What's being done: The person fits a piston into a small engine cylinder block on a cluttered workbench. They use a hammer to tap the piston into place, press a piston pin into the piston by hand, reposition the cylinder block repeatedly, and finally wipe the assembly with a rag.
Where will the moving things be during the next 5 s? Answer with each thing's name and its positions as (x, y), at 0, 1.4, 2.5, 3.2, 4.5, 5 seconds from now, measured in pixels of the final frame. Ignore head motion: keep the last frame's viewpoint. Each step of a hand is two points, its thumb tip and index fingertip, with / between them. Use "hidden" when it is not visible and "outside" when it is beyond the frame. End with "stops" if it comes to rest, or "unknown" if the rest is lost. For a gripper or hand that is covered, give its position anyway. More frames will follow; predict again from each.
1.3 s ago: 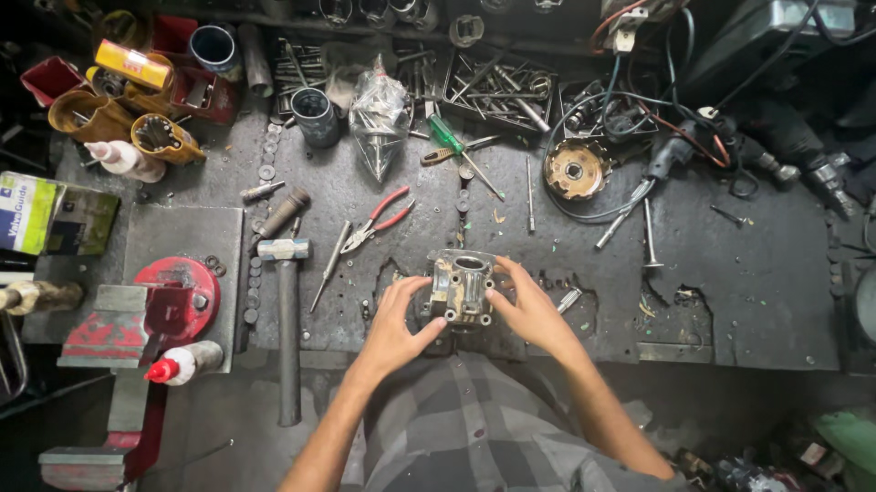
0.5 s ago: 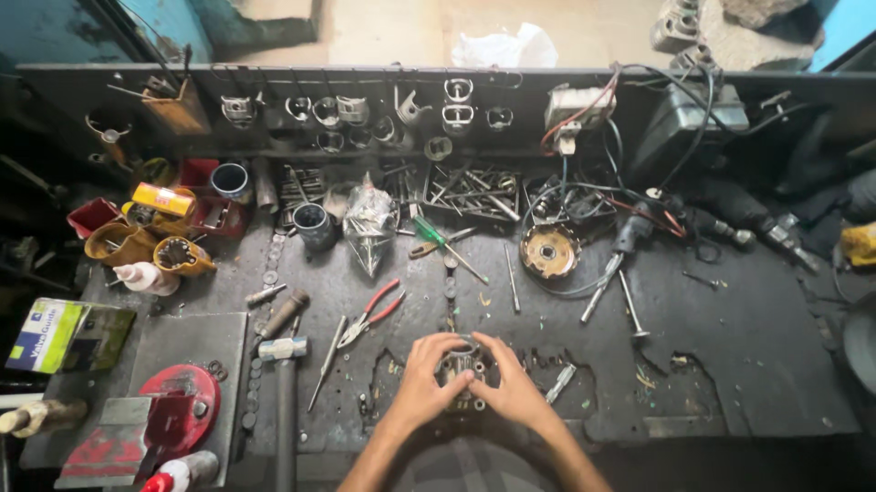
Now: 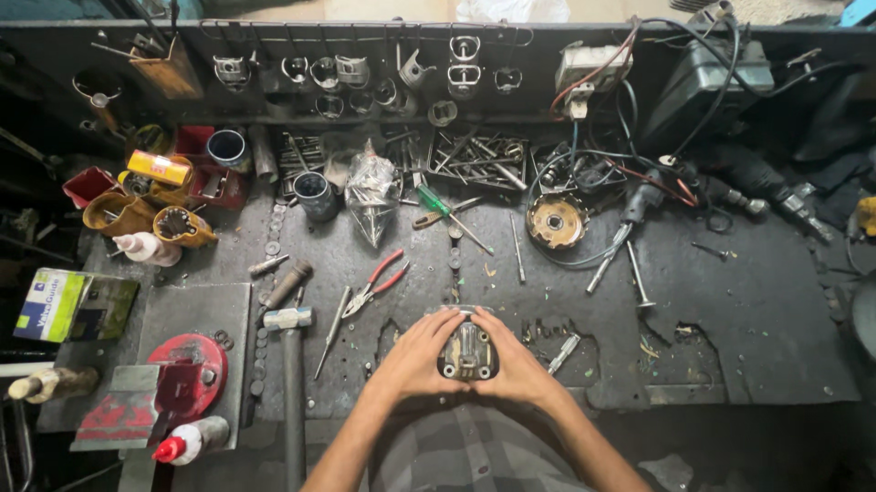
small metal engine cylinder block: (467, 348) (427, 225) (427, 225) (438, 326) (468, 337) (468, 337)
left hand: (463, 389)/(459, 315) (398, 263)/(400, 255) (393, 281)/(389, 263) (421, 325)/(425, 314) (437, 344)/(440, 337) (445, 331)/(448, 325)
right hand: (473, 384)/(473, 313) (497, 266)/(489, 262) (488, 286)/(481, 280) (452, 325)/(455, 305) (549, 307)/(562, 323) (554, 362)/(571, 378)

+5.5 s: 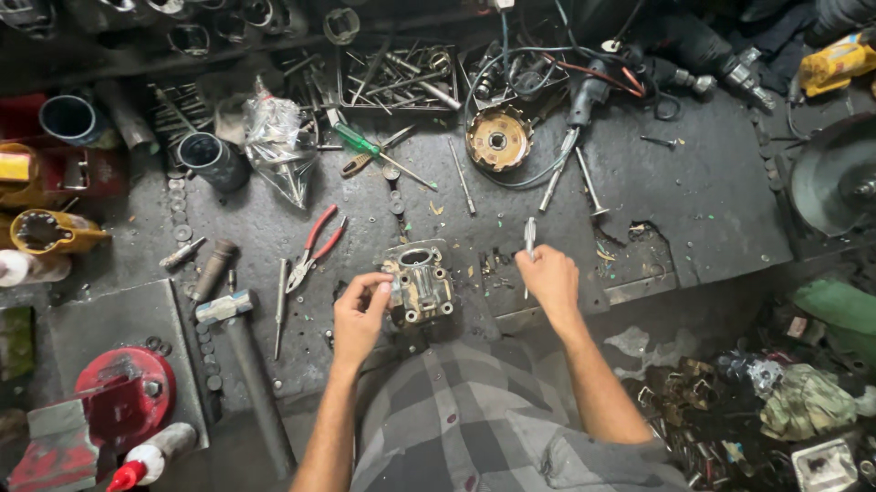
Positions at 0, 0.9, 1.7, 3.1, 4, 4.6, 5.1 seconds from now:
steel hammer with long dark handle: (248, 365) (248, 365) (248, 365) (248, 365) (406, 241) (531, 254) (527, 248)
long thick steel punch: (558, 169) (587, 194) (290, 385) (298, 400) (387, 324) (394, 233) (423, 249)
slim silver tap wrench tool: (528, 254) (536, 177) stops
left hand: (386, 287)/(388, 280) (364, 299)/(370, 290) (262, 403)/(275, 395) (304, 417)/(285, 439) (410, 363)/(393, 331) (360, 198)/(391, 188) (388, 194)/(417, 187)
right hand: (522, 249)/(531, 258) (554, 194)/(550, 217) (305, 405)/(320, 391) (334, 436)/(351, 426) (388, 300)/(376, 265) (509, 255)/(513, 241) (507, 247)/(512, 231)

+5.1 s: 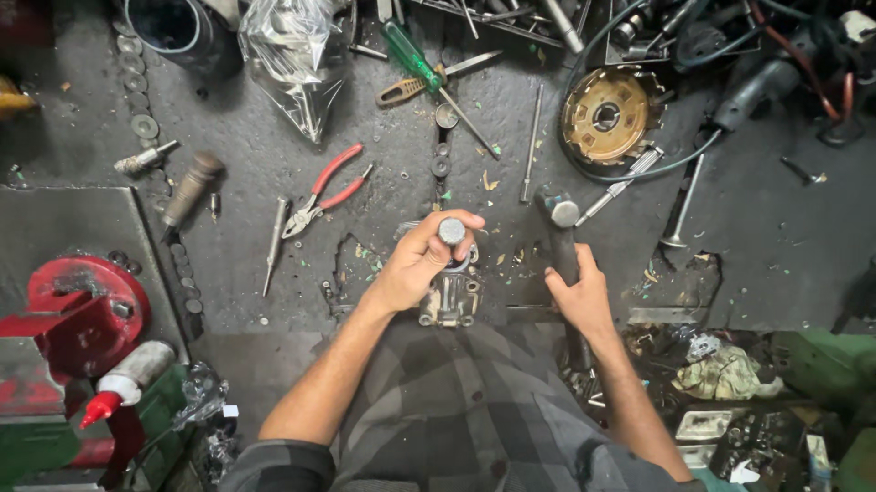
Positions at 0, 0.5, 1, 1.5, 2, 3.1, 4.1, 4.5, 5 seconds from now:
small metal engine cylinder block: (448, 284) (448, 284) (448, 284) (448, 284) (448, 284) (448, 284) (440, 298) (445, 305) (443, 306)
steel hammer with long dark handle: (568, 271) (568, 270) (593, 294) (577, 324) (562, 330) (568, 335) (550, 281) (544, 280) (552, 273)
long thick steel punch: (452, 238) (464, 240) (461, 244) (455, 242) (454, 241) (452, 247) hidden hidden (394, 268)
left hand: (442, 247)/(478, 224) (460, 254)/(481, 225) (460, 253)/(461, 242) (454, 252)/(456, 244) (460, 261)/(447, 248) (450, 266)/(453, 255) (427, 364)/(419, 314) (442, 380)/(427, 334) (401, 274)/(414, 256)
right hand: (548, 269)/(560, 251) (545, 260)/(559, 243) (573, 293)/(550, 254) (539, 324)/(519, 293) (513, 323)/(502, 291) (531, 336)/(497, 316) (531, 281)/(550, 260) (514, 293)/(525, 278) (535, 261)/(563, 249)

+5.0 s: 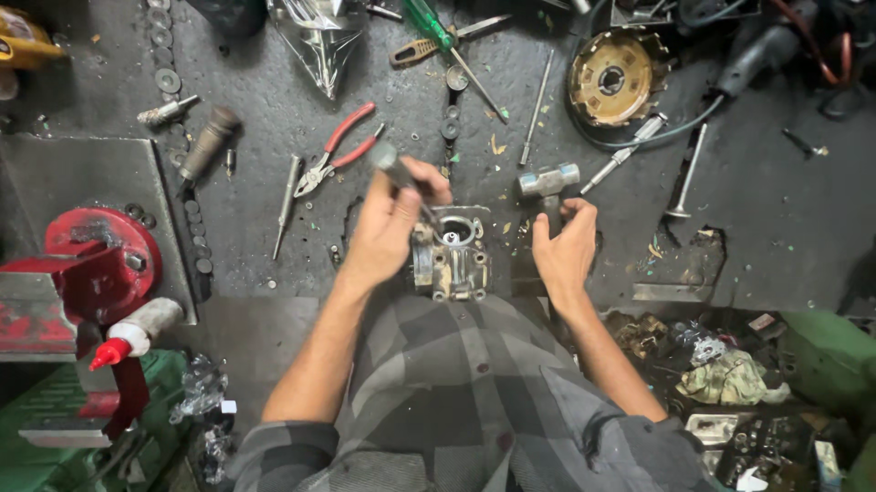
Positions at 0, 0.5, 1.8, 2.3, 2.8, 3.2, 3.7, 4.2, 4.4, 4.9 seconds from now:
steel hammer with long dark handle: (558, 235) (557, 232) (650, 249) (635, 269) (594, 297) (572, 290) (620, 221) (742, 239) (606, 264) (735, 237)
long thick steel punch: (407, 187) (457, 200) stops
left hand: (414, 191)/(426, 178) (463, 206)/(474, 192) (460, 223)/(465, 217) (465, 225)/(467, 211) (463, 223)/(466, 214) (461, 222)/(463, 216) (465, 229)/(464, 209) (458, 230)/(463, 214) stops
right hand: (541, 217)/(569, 204) (531, 212)/(564, 200) (655, 200)/(586, 186) (633, 201)/(559, 207) (559, 210)/(519, 231) (510, 211)/(516, 241) (593, 180)/(564, 208) (808, 224)/(663, 185) (556, 214)/(555, 229) (741, 248)/(640, 226)

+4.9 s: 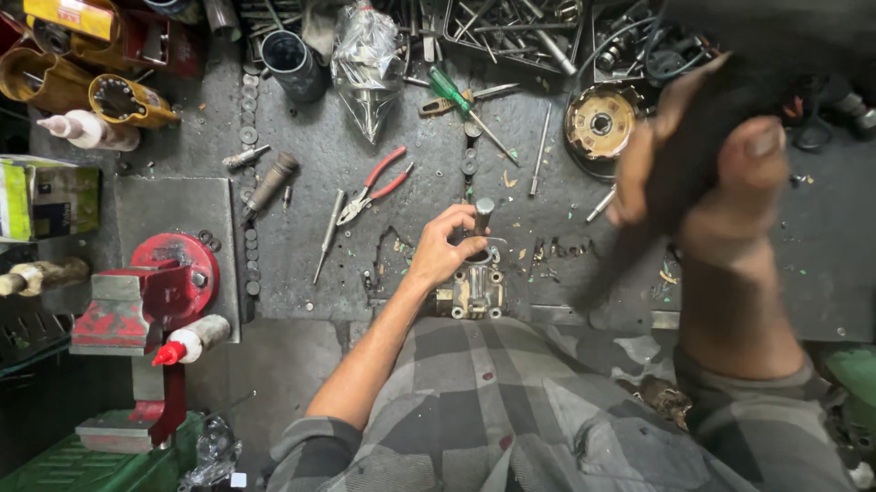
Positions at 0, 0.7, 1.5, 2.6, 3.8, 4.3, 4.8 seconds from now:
steel hammer with long dark handle: (691, 150) (658, 149) (604, 230) (637, 213) (590, 265) (584, 275) (586, 256)
long thick steel punch: (482, 220) (481, 220) (482, 221) (481, 222) (483, 226) (481, 230) (422, 188)
left hand: (487, 245)/(480, 233) (478, 246)/(485, 235) (488, 246)/(475, 235) (487, 249)/(473, 239) (488, 253)/(476, 241) (486, 251)/(467, 239) (438, 201)/(442, 197)
right hand: (691, 147)/(625, 167) (697, 138)/(621, 155) (559, 170)/(558, 190) (640, 154)/(592, 184) (532, 184)/(520, 238) (525, 204)/(539, 248) (557, 216)/(557, 228)

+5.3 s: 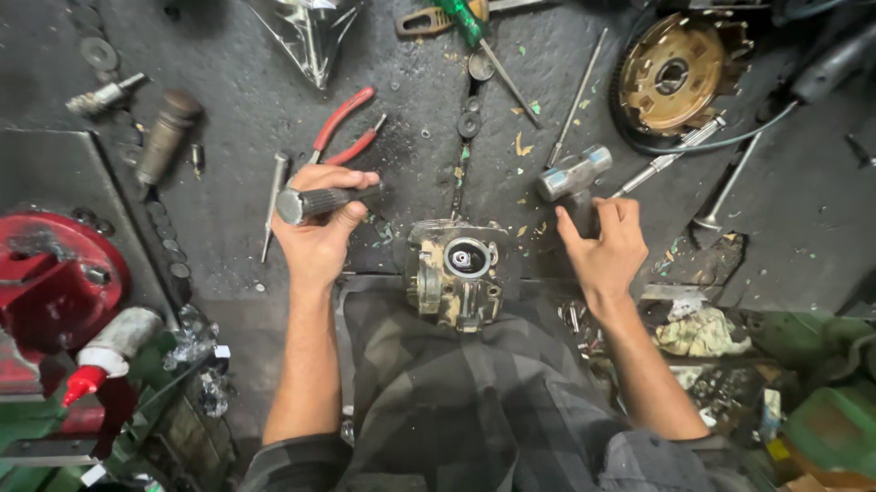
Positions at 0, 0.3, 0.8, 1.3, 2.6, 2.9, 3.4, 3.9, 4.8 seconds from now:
steel hammer with long dark handle: (593, 225) (595, 228) (592, 246) (599, 332) (615, 393) outside (631, 393) (660, 388) (666, 413)
long thick steel punch: (328, 201) (388, 214) (484, 264) (482, 251) (481, 246) stops
left hand: (370, 202)/(355, 177) (415, 222)/(415, 188) (485, 281)/(494, 261) (484, 271)/(486, 259) stops
right hand: (563, 213)/(596, 206) (563, 209)/(594, 204) (566, 221)/(591, 206) (596, 286)/(556, 277) (576, 326)/(576, 328) outside/(768, 410) (604, 320)/(572, 329) (604, 351)/(608, 361) (653, 343)/(602, 343)

